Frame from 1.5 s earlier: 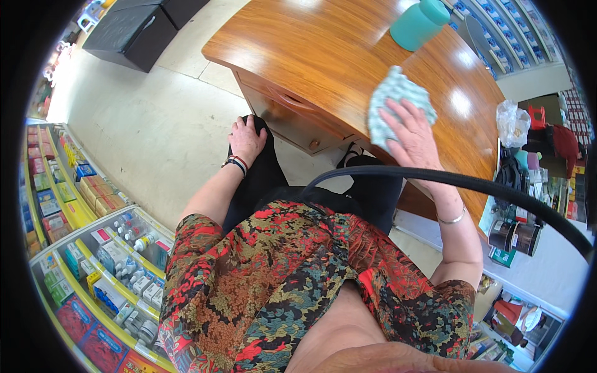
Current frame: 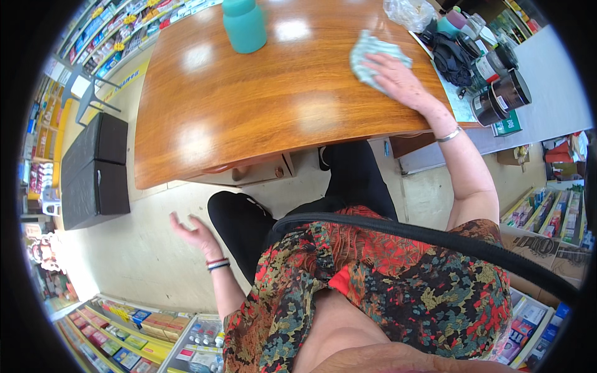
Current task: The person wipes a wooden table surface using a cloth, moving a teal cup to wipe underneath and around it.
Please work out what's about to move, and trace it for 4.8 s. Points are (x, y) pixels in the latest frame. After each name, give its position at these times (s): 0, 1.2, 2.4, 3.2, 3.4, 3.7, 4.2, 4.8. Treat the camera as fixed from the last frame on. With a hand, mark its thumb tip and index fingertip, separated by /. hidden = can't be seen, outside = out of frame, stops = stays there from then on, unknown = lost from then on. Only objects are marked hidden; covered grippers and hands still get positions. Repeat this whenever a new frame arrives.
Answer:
teal lidded cup: (244, 23) (234, 36) (239, 27) (235, 9) (229, 2) (223, 4) outside outside
light green patterned cloth: (378, 60) (350, 5) (366, 47) (268, 1) (219, 14) (178, 67) (213, 12) (146, 104)
left hand: (190, 215)/(172, 214) (247, 51)/(227, 38) (258, 44)/(233, 25) (253, 32)/(214, 10) (246, 28)/(203, 5) (240, 28)/(199, 6) (219, 19)/(172, 11) (230, 16)/(184, 3)
right hand: (375, 77)/(362, 63) (336, 8)/outside (365, 70)/(353, 50) (273, 5)/outside (211, 25)/(206, 19) (193, 76)/(174, 77) (212, 14)/(214, 5) (152, 120)/(141, 121)

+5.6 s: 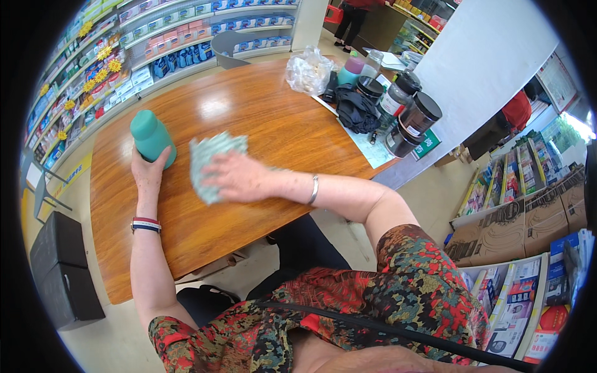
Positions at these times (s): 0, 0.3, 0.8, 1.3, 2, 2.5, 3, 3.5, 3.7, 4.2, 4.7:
teal lidded cup: (153, 138) (154, 136) (167, 142) stops
light green patterned cloth: (215, 162) (179, 200) (203, 194) (166, 226) (114, 178) (122, 272) (160, 217) (140, 153) (143, 138) (119, 146) (113, 181)
left hand: (166, 146)/(144, 134) (169, 148)/(153, 130) (194, 178)/(173, 175) (180, 231)/(169, 203) (122, 170)/(112, 166) (132, 269)/(116, 256) (176, 222)/(163, 198) (152, 151)/(148, 139) (151, 136)/(149, 127) (123, 140)/(116, 138) (118, 177)/(111, 169)
right hand: (222, 193)/(205, 182) (195, 226)/(175, 221) (206, 134)/(196, 133) (217, 131)/(209, 132) (219, 134)/(213, 136) (218, 135)/(211, 136) (220, 136)/(214, 138) (225, 139)/(218, 141) (226, 141)/(220, 145) (227, 145)/(221, 148) (222, 139)/(217, 141)

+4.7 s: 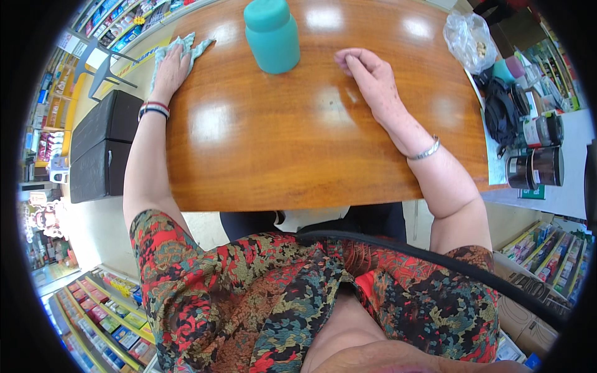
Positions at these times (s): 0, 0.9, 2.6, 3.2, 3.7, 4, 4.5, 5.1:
teal lidded cup: (271, 35) (271, 35) (252, 30) (267, 38) (263, 41) stops
light green patterned cloth: (177, 58) (346, 123) (396, 39) (369, 56) (404, 112) (371, 99) (429, 115) (410, 115)
left hand: (185, 54)/(178, 43) (344, 84)/(345, 67) (276, 38)/(245, 22) (285, 47)/(257, 25) (276, 41)/(229, 22) (242, 57)/(201, 46) (244, 101)/(237, 82) (345, 130)/(350, 118)
right hand: (347, 57)/(337, 56) (342, 44)/(332, 41) (378, 47)/(376, 33) (359, 69)/(351, 53) (393, 133)/(387, 110) (365, 119)/(352, 98) (416, 129)/(412, 108) (409, 144)/(398, 121)

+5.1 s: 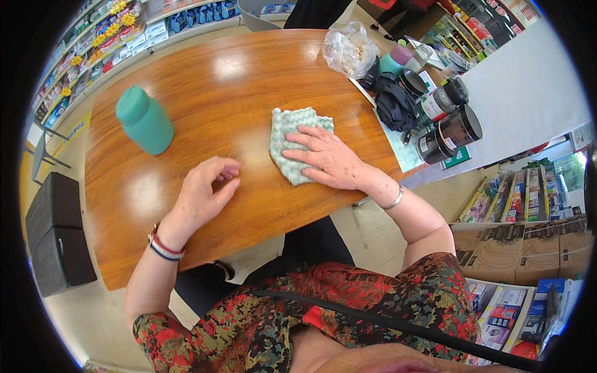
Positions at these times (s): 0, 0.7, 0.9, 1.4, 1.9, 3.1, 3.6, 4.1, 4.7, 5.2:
light green patterned cloth: (298, 142) (253, 82) (277, 88) (267, 150) (329, 128) (325, 98) (258, 133) (339, 116) (298, 120) (324, 156)
left hand: (234, 181)/(235, 168) (231, 191)/(234, 171) (230, 190)/(233, 171) (219, 175)/(225, 164) (219, 168)/(224, 158) (231, 182)/(234, 170) (227, 175)/(231, 164) (231, 175)/(234, 162) (213, 194)/(215, 169) (123, 236)/(121, 227)
right hand: (303, 170)/(285, 153) (252, 100)/(240, 88) (274, 107)/(262, 93) (271, 181)/(254, 163) (317, 148)/(309, 128) (322, 115)/(311, 99) (260, 158)/(242, 141) (332, 135)/(321, 116) (298, 139)/(285, 123) (323, 180)/(308, 163)

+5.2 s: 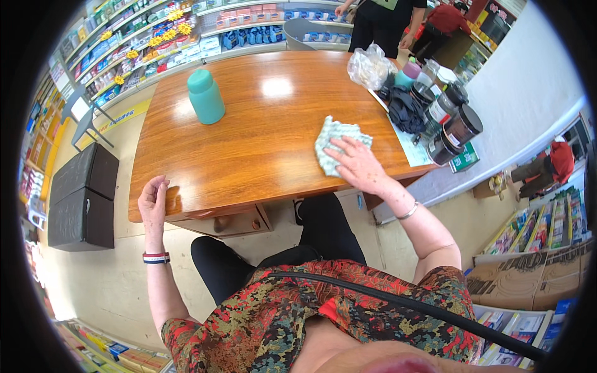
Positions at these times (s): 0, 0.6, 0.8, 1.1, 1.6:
light green patterned cloth: (340, 145) (330, 95) (337, 115) (297, 140) (329, 106)
left hand: (161, 184)/(162, 177) (152, 174)/(152, 171) (158, 173)/(159, 171) (159, 170)/(160, 169) (152, 174)/(154, 171)
right hand: (338, 167)/(326, 149) (328, 106)/(322, 98) (337, 127)/(327, 113) (306, 158)/(290, 144) (325, 121)/(317, 108)

